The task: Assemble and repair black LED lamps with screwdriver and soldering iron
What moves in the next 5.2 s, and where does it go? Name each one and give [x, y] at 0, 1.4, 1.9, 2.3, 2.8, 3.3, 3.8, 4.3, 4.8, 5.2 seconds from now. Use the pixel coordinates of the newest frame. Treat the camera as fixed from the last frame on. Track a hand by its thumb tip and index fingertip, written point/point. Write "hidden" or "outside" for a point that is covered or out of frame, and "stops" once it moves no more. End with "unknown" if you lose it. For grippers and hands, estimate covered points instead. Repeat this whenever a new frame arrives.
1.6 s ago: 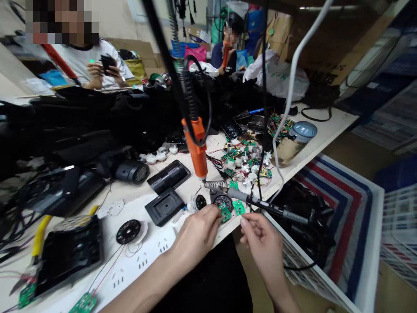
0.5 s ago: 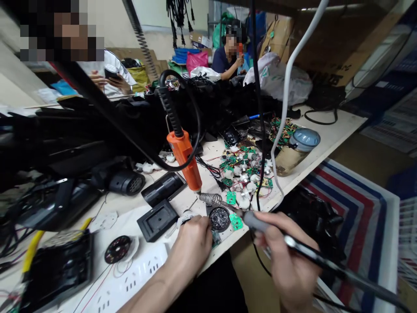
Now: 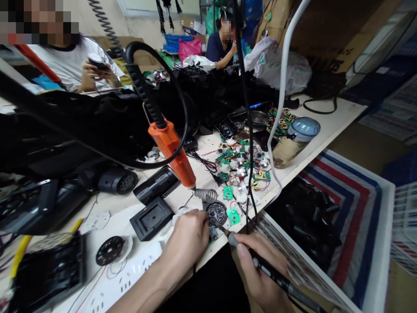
black and grey soldering iron: [261, 263] [261, 258] [258, 258] [263, 270] [215, 300] [192, 292] [188, 287] [187, 284] [189, 283] [187, 289]
small green circuit board: [213, 233] [212, 233] [212, 234] [201, 246] [179, 276] [165, 275] [166, 271] [164, 271] [166, 268] [166, 266]
left hand: [202, 222]/[207, 228] [201, 223]/[206, 229] [201, 222]/[207, 228] [191, 236]/[196, 237] [169, 275]/[173, 273] [153, 280]/[158, 286] [153, 282]/[162, 282] [150, 293]/[167, 289] [152, 284]/[162, 287] [156, 287]/[167, 286]
right hand: [243, 245]/[233, 241] [244, 240]/[235, 235] [240, 239]/[232, 236] [249, 258]/[242, 250] [203, 287]/[193, 283] [179, 277]/[171, 272] [179, 272]/[166, 267] [181, 270]/[166, 262] [184, 270]/[169, 261] [179, 276]/[167, 264]

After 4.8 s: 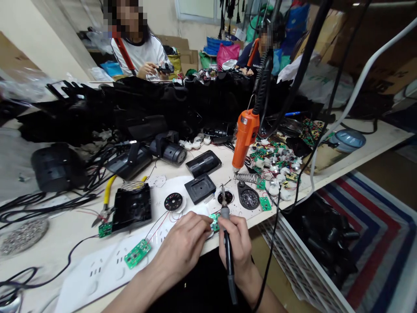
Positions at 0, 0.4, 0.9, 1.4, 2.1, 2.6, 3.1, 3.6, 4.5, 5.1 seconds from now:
black and grey soldering iron: [227, 242] [227, 245] [229, 244] [284, 243] [280, 240] [292, 254] [278, 267] [273, 272] [238, 247] [243, 247]
small green circuit board: [214, 223] [215, 222] [216, 221] [216, 223] [216, 222] [216, 222] [217, 221] [215, 222] [219, 226] [223, 226]
left hand: [207, 230]/[212, 235] [209, 234]/[215, 236] [211, 234]/[214, 238] [211, 233]/[213, 236] [211, 233]/[214, 236] [210, 231]/[212, 236] [211, 231]/[214, 236] [210, 231]/[214, 235] [218, 242]/[224, 246] [219, 240]/[226, 241]
right hand: [225, 231]/[218, 218] [223, 233]/[217, 220] [223, 231]/[219, 222] [274, 229]/[270, 221] [267, 222]/[263, 218] [274, 240]/[271, 231] [263, 251]/[257, 244] [259, 256]/[253, 248] [234, 235]/[227, 227] [238, 232]/[232, 227]

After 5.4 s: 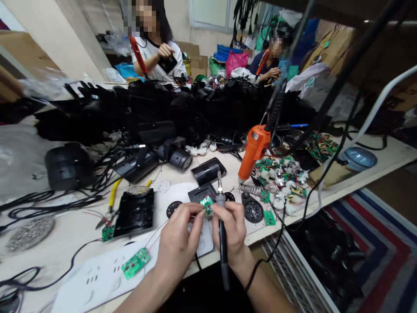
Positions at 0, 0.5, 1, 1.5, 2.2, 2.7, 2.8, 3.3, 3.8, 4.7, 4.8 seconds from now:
black and grey soldering iron: [222, 228] [205, 210] [206, 210] [219, 212] [209, 210] [231, 223] [232, 228] [232, 232] stops
small green circuit board: [207, 205] [198, 199] stops
left hand: [202, 214]/[205, 215] [193, 211]/[200, 212] [195, 207]/[200, 209] [196, 210]/[202, 216] [194, 209]/[201, 210] stops
right hand: [218, 216]/[212, 207] [207, 209]/[196, 194] [207, 210]/[197, 196] [216, 214]/[210, 203] [208, 213]/[201, 202] [231, 227]/[222, 215] [230, 231]/[222, 219] [228, 234]/[221, 223] [227, 232]/[221, 222] [225, 230]/[219, 221] [225, 230]/[219, 221]

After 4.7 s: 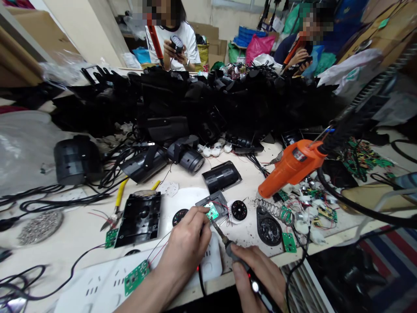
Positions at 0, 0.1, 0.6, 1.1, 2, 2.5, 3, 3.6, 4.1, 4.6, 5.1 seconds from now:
black and grey soldering iron: [250, 278] [250, 278] [248, 280] [259, 280] [280, 290] [307, 268] [327, 252] [334, 258] stops
small green circuit board: [212, 211] [212, 211] [212, 211] [212, 212] [211, 212] [211, 211] [211, 210] [220, 216] hidden hidden hidden
bundled black power cable: [201, 279] [201, 279] [201, 279] [201, 279] [201, 279] [201, 279] [201, 279] [208, 289] outside [194, 296] [179, 258]
left hand: [205, 222]/[209, 227] [206, 221]/[210, 227] [207, 222]/[210, 227] [206, 221]/[210, 228] [205, 222]/[209, 227] [206, 222]/[210, 227] [204, 223]/[208, 229] [220, 231]/[214, 234] outside/[231, 311] [187, 300]/[190, 277] outside/[152, 240]
right hand: [239, 262]/[233, 250] [240, 262]/[233, 250] [238, 265]/[232, 250] [251, 267]/[242, 255] [273, 275]/[261, 261] unknown

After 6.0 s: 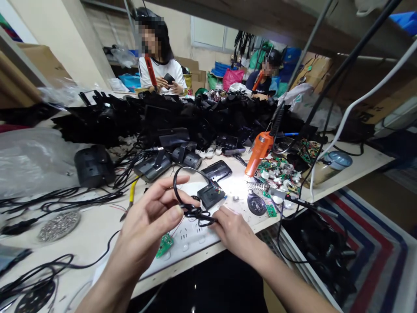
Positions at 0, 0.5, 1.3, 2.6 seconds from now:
bundled black power cable: [194, 210] [192, 223] [189, 241] [181, 238]
left hand: [187, 201]/[185, 178] [187, 212]/[179, 192] [173, 243]/[171, 218] [159, 236]/[158, 224]

